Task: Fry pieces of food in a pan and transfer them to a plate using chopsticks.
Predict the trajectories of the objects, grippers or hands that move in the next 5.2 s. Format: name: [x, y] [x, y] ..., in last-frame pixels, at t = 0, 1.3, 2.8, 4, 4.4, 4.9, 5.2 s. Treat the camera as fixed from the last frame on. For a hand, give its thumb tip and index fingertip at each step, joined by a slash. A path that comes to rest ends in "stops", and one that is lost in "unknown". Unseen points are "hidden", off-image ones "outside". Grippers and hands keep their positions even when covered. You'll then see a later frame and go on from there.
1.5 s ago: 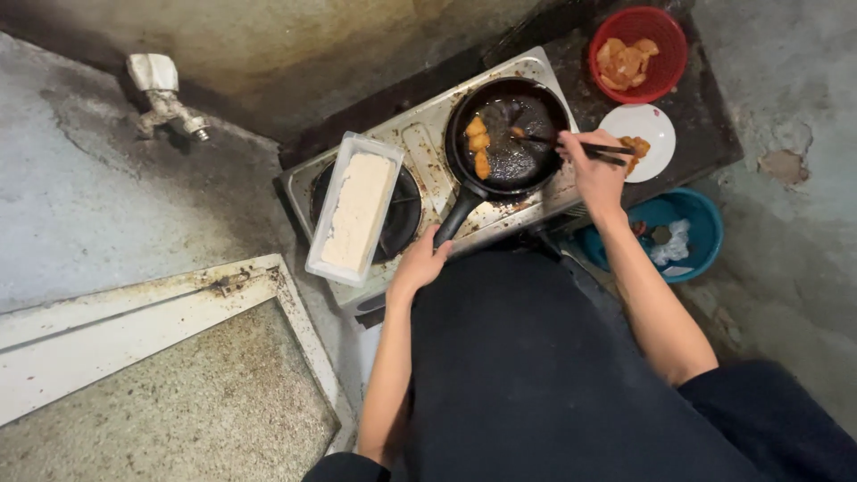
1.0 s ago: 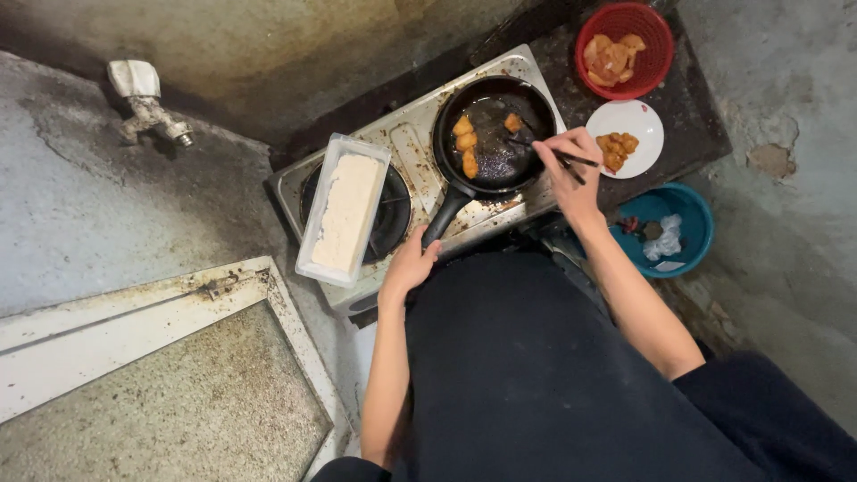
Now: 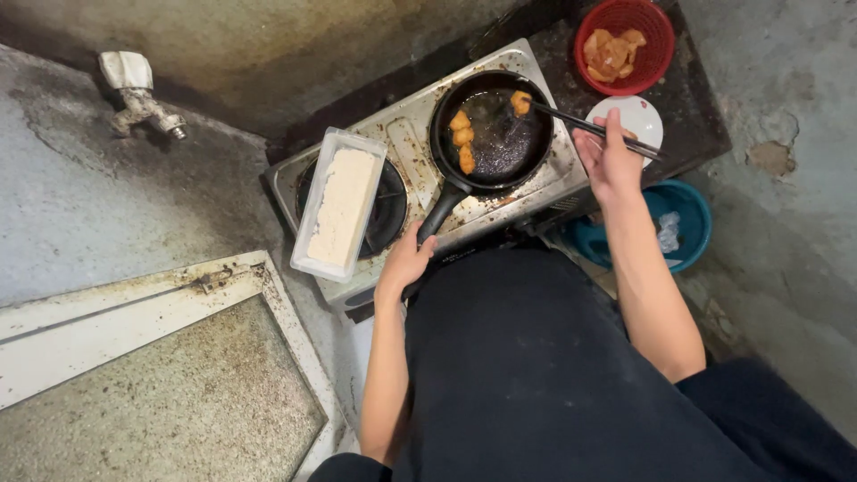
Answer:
black chopsticks: [593, 129] [756, 149] [756, 191] [758, 190] [746, 182] [729, 173] [716, 157]
golden fried chicken piece: [521, 102] [732, 101] [715, 166] [712, 167] [693, 152] [659, 130] [661, 123]
right hand: [616, 111]/[598, 122] [796, 163]/[781, 175] [802, 180]/[794, 202] [801, 180]/[795, 202] [804, 180]/[789, 196] [753, 156]/[727, 161] [731, 141]/[712, 147]

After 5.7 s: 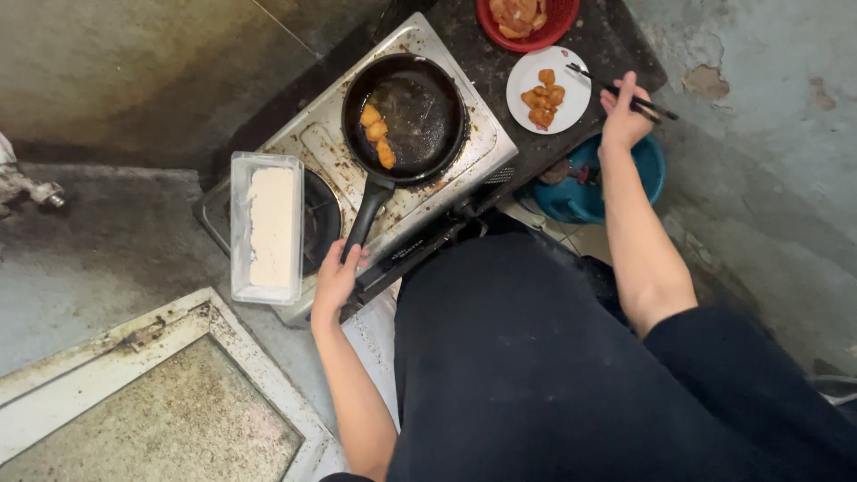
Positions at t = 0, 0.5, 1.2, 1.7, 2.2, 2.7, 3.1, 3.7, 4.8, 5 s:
black chopsticks: [620, 92] [480, 139] [375, 145] [437, 131] [352, 159] [460, 128] [421, 124] [417, 92] [629, 118] [630, 131]
black frying pan: [404, 118] [404, 126] [394, 125] [389, 125] [388, 123] [391, 123] [391, 124] [394, 125] stops
golden fried chicken piece: [370, 115] [370, 115] [370, 115] [370, 115] [356, 120] [365, 100] [365, 100] [372, 115] [548, 67] [568, 94]
right hand: [631, 73]/[617, 82] [479, 124]/[474, 132] [360, 139]/[368, 142] [424, 117]/[427, 123] [337, 165]/[342, 160] [454, 117]/[455, 123] [407, 115]/[414, 116] [396, 99]/[403, 93] [637, 97]/[617, 103] [634, 107]/[622, 115]

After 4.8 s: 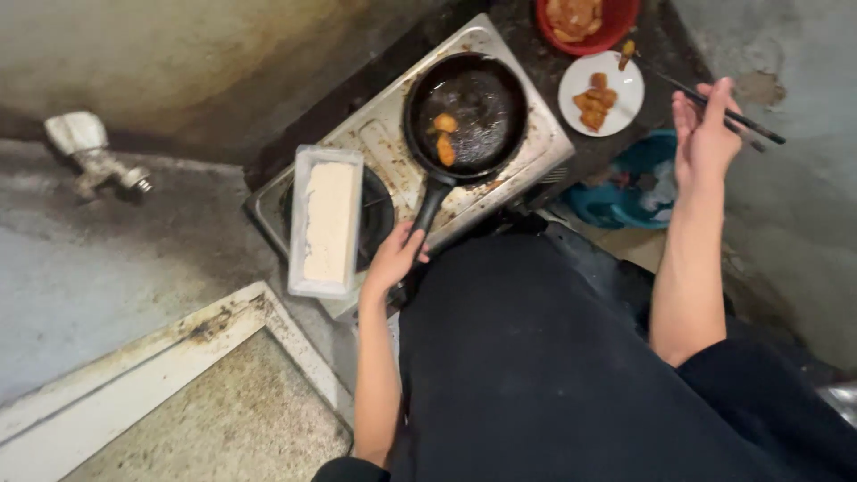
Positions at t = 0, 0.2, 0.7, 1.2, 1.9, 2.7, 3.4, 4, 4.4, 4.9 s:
black chopsticks: [710, 106] [702, 120] [650, 97] [689, 112] [506, 147] [544, 124] [678, 116] [678, 106] [616, 130] [484, 165]
golden fried chicken piece: [627, 55] [638, 83] [620, 86] hidden hidden hidden hidden hidden hidden hidden
golden fried chicken piece: [445, 123] [445, 123] [445, 123] [445, 123] [445, 123] [464, 109] [629, 89] [618, 86] hidden hidden
right hand: [721, 84]/[696, 91] [709, 96]/[693, 104] [629, 89]/[635, 91] [685, 100]/[677, 104] [490, 144]/[491, 140] [540, 108]/[533, 113] [690, 102]/[677, 107] [681, 89]/[674, 96] [607, 108]/[595, 117] [466, 159]/[471, 162]

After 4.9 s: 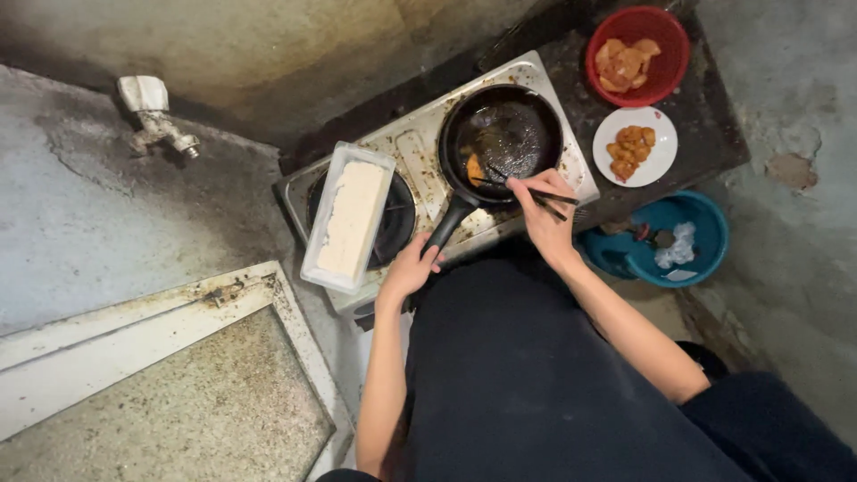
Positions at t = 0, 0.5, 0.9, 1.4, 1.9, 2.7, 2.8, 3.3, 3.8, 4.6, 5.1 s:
black chopsticks: [528, 191] [529, 200] [520, 172] [543, 184] [750, 179] [701, 169] [710, 171] [737, 180] [734, 197] [729, 186] [726, 188]
black frying pan: [501, 145] [493, 142] [494, 144] [497, 144] [499, 147] [512, 148] [510, 148] [516, 153] [528, 149] [529, 157] [521, 132]
oblong fried chicken piece: [474, 170] [474, 165] [474, 167] [490, 157] [683, 112] [661, 139] [661, 139] [661, 139] hidden hidden hidden
left hand: [435, 248]/[436, 241] [433, 249]/[435, 241] [435, 251]/[436, 241] [434, 250]/[436, 240] [427, 256]/[429, 244] [434, 261]/[430, 250] [434, 261]/[430, 249] [447, 249]/[439, 242] [479, 238]/[462, 241] [482, 248]/[464, 265] [489, 239]/[478, 253]
right hand: [511, 183]/[515, 186] [514, 189]/[518, 190] [498, 172]/[505, 168] [520, 186]/[527, 179] [760, 162]/[745, 165] [705, 157]/[700, 166] [711, 157]/[705, 165] [756, 165]/[741, 170] [758, 184]/[732, 186] [755, 172]/[726, 176] [754, 178]/[724, 180]

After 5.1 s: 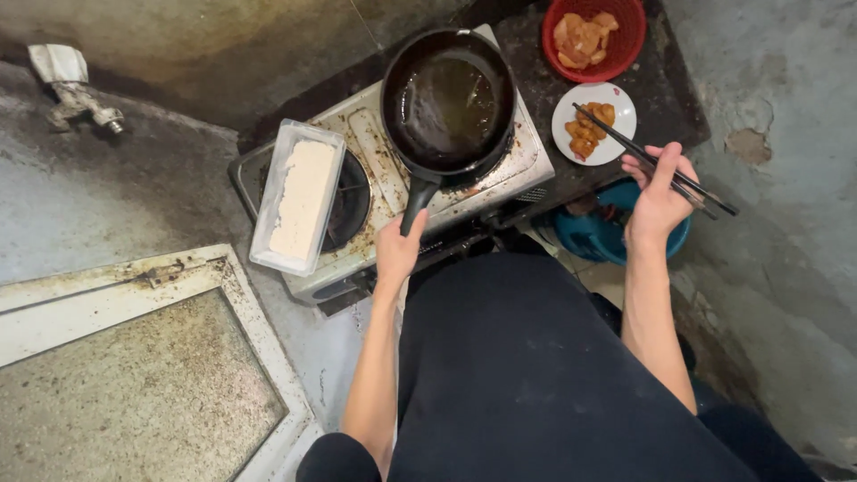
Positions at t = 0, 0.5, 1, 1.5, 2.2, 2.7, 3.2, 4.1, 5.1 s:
black chopsticks: [653, 161] [639, 167] [636, 164] [560, 196] [575, 190] [634, 145] [611, 145] [717, 182] [692, 218]
black frying pan: [449, 102] [454, 124] [454, 120] [461, 113] stops
clear rectangular container of flour: [299, 197] [299, 197] [299, 197] [299, 197] [299, 197] [305, 191] [309, 191] [549, 198] [530, 183]
left hand: [425, 215]/[418, 230] [420, 215]/[409, 227] [419, 208]/[410, 229] [417, 212]/[442, 232] [365, 219]/[361, 206] [273, 249]/[288, 257] [285, 247]/[282, 257] [462, 193]/[451, 180] [536, 214]/[535, 179]
right hand: [677, 149]/[652, 153] [662, 152]/[636, 158] [658, 147]/[631, 154] [544, 173]/[539, 173] [564, 173]/[550, 177] [688, 156]/[664, 161] [663, 151]/[640, 157] [726, 148]/[694, 162] [674, 183]/[675, 197]

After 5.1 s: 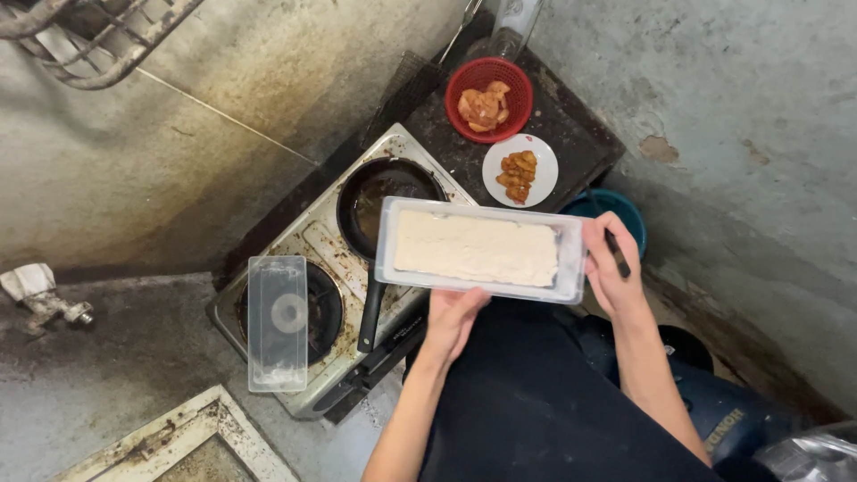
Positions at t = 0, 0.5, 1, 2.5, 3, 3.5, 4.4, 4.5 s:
black chopsticks: [616, 252] [613, 231] [506, 208] [476, 245] [481, 236] [410, 309] [350, 283] [324, 310]
clear rectangular container of flour: [479, 250] [267, 298] [283, 300] [287, 320] stops
red basket of raw chicken: [489, 100] [489, 100] [489, 100] [489, 100] [489, 100] [508, 85] [426, 335] [395, 371]
left hand: [481, 291]/[472, 257] [236, 335]/[235, 311] [224, 321]/[232, 308] [462, 315]/[466, 305] [471, 291]/[475, 305] [424, 342]/[436, 361] [392, 314]/[383, 332] [374, 334]/[372, 348]
right hand: [589, 226]/[595, 237] [587, 207]/[586, 215] [485, 203]/[494, 218] [457, 300]/[451, 288] [577, 146]/[574, 137] [519, 103]/[527, 108] [495, 288]/[497, 290] [478, 303]/[481, 304]

